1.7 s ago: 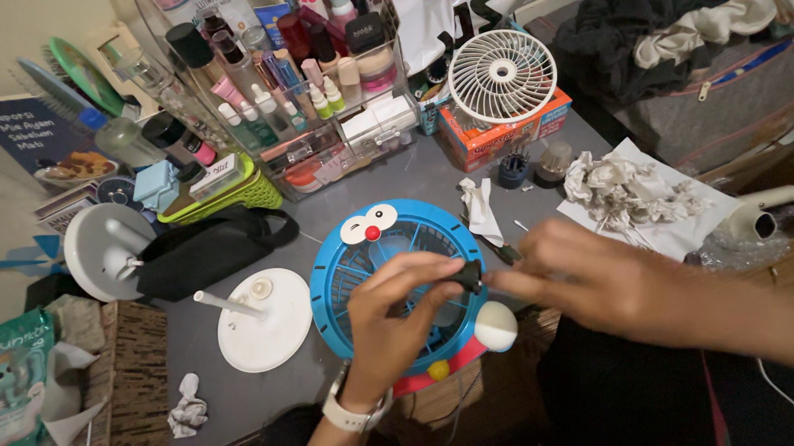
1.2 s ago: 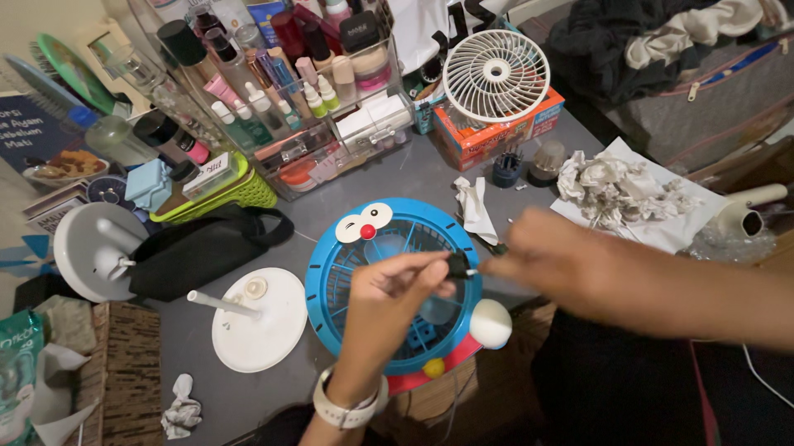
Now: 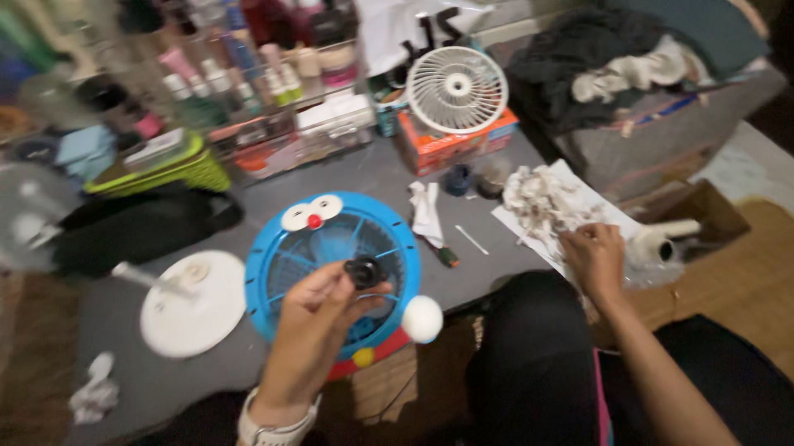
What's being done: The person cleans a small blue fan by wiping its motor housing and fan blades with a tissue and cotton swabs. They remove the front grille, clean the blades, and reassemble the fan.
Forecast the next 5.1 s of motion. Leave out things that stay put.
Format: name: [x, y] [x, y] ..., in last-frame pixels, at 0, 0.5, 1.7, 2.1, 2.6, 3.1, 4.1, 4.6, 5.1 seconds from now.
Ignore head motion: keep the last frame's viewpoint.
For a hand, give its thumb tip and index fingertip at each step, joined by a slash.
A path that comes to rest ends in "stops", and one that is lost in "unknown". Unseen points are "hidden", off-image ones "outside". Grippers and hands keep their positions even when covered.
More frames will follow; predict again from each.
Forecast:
small black plastic hub piece: [362, 271] [345, 310] [329, 285] [329, 286] [332, 286] [331, 287] [349, 282] stops
left hand: [346, 280]/[367, 268] [330, 326]/[336, 291] [311, 289]/[310, 284] [316, 293]/[310, 287] [318, 294]/[313, 288] [317, 295]/[314, 290] [324, 305]/[322, 287] stops
right hand: [565, 243]/[566, 234] [522, 236]/[524, 222] [344, 303]/[329, 280] [351, 301]/[328, 279] [354, 291]/[332, 276] [351, 297]/[335, 278] [362, 297]/[353, 268] [360, 296]/[348, 270] [359, 300]/[340, 278]

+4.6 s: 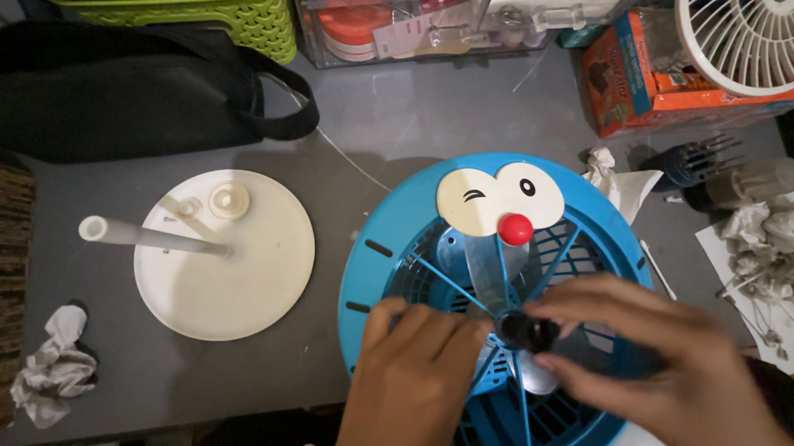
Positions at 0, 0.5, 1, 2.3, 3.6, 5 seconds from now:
small black plastic hub piece: [527, 331] [517, 332] [514, 334] [558, 303] [551, 310] [512, 317]
left hand: [472, 354]/[482, 323] [471, 363]/[488, 322] [489, 356]/[481, 320] [518, 395]/[479, 332] [518, 377]/[495, 346] [497, 338]/[487, 337]
right hand: [549, 368]/[534, 310] [537, 367]/[510, 314] [533, 373]/[513, 314] [587, 333]/[565, 289] [592, 343]/[579, 307] [535, 365]/[511, 319]

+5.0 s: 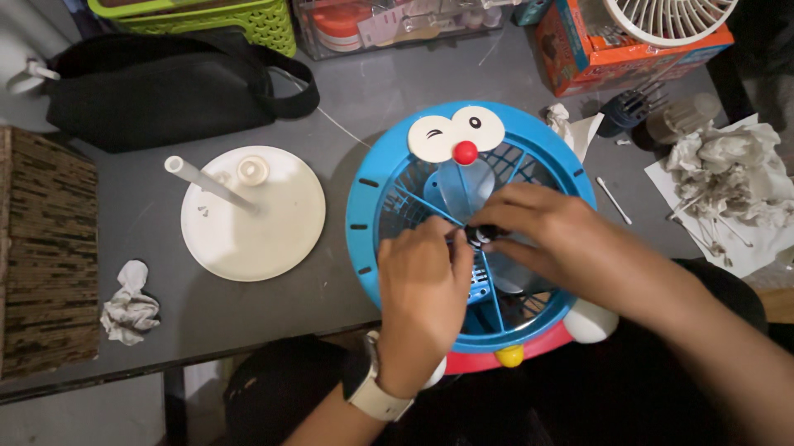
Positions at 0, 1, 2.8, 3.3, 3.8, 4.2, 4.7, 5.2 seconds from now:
small black plastic hub piece: [481, 233] [500, 238] [481, 209] [481, 209] [481, 209] [481, 209] [480, 217] [479, 220]
small white plastic cap: hidden hidden [0, 240] [504, 203] [584, 213] [552, 194] [499, 213] [493, 212]
left hand: [463, 233]/[455, 235] [483, 250]/[469, 247] [85, 254]/outside [499, 266]/[448, 144] [582, 252]/[582, 185] [518, 234]/[515, 189] [474, 233]/[473, 201] [480, 232]/[475, 200]
right hand: [496, 254]/[473, 220] [520, 254]/[513, 213] unknown

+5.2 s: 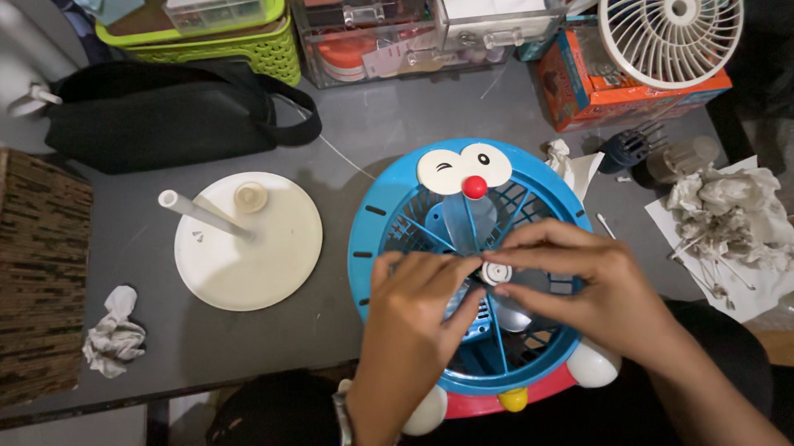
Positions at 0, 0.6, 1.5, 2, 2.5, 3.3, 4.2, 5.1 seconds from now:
small black plastic hub piece: [481, 274] [489, 270] [483, 273] [483, 274] hidden hidden [491, 257] [491, 257]
round white fan grille: [675, 20] [675, 20] [675, 20] [675, 20] [675, 20] [675, 20] [675, 20] [783, 30]
left hand: [483, 296]/[478, 263] [478, 286]/[475, 262] [476, 288]/[475, 264] [479, 287]/[475, 263] [479, 288]/[475, 264] [482, 287]/[480, 261] [442, 262]/[436, 228] [395, 228]/[392, 201]
right hand: [509, 297]/[494, 255] [523, 264]/[506, 248] [510, 300]/[501, 256] [512, 294]/[505, 260] [512, 294]/[497, 262] [514, 291]/[505, 251] [762, 40]/[755, 39] outside/[792, 96]

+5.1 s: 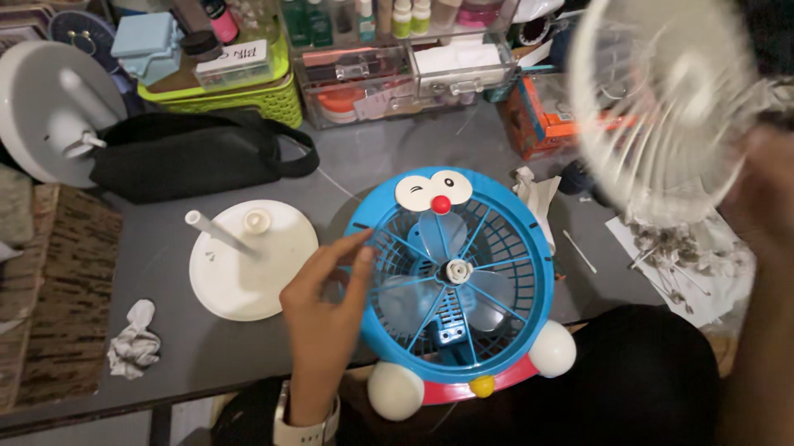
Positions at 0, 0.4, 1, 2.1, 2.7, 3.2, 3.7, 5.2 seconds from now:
small black plastic hub piece: [448, 271] hidden hidden [506, 245] [553, 227] [592, 228] hidden [564, 225]
small white plastic cap: [458, 270] hidden hidden [548, 243] hidden hidden hidden [585, 241]
round white fan grille: [672, 93] [494, 326] [487, 307] [386, 250] [425, 253] [349, 217] [422, 241] [437, 244]
crumpled white tissue: [537, 198] [537, 198] [537, 198] [537, 198] [537, 198] [537, 198] [537, 198] [468, 255]
left hand: [369, 253]/[367, 231] [381, 284]/[393, 276] [377, 275]/[379, 250] [279, 254]/[278, 225] [310, 255]/[312, 220] [243, 263]/[244, 231] [306, 276]/[297, 240] [432, 287]/[422, 265]
right hand: [716, 147]/[698, 141] [592, 307]/[566, 301] [614, 292]/[577, 293] [521, 245]/[511, 231] [566, 214]/[542, 219] [590, 228]/[591, 221] [556, 224]/[556, 208] [464, 292]/[471, 264]

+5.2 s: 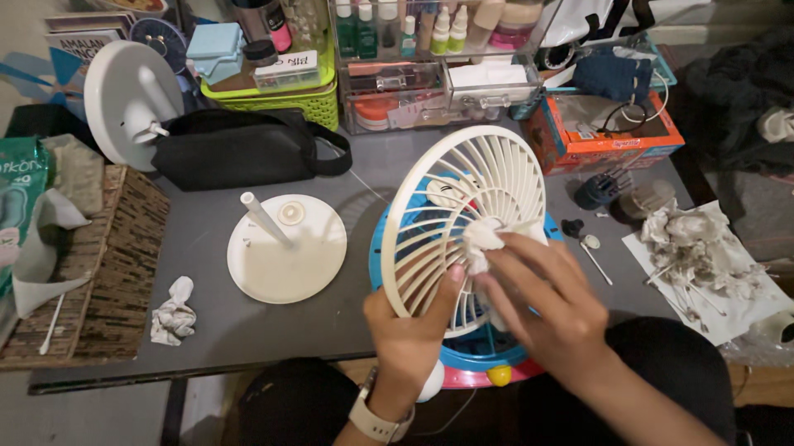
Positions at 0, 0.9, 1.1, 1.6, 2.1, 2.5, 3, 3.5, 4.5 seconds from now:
round white fan grille: [466, 232] [474, 240] [475, 242] [482, 244] [481, 237] [492, 238] [481, 238] [499, 250] [525, 267]
crumpled white tissue: [494, 242] [562, 226] [517, 243] [521, 247] [513, 297] [530, 291] [512, 266] [639, 253] [598, 274]
left hand: [458, 273]/[449, 253] [461, 272]/[450, 251] [461, 271]/[450, 251] [468, 281]/[454, 260] [477, 284]/[464, 266] [491, 296]/[476, 280] [481, 288]/[466, 272] [494, 305]/[480, 282] [522, 322]/[511, 315]
right hand: [487, 277]/[496, 250] [558, 237]/[563, 214] [523, 263]/[513, 239] [517, 258]/[549, 224] [501, 293]/[545, 229] [525, 281]/[560, 218] [516, 286]/[524, 254] [646, 236]/[632, 203] [579, 242]/[586, 219]

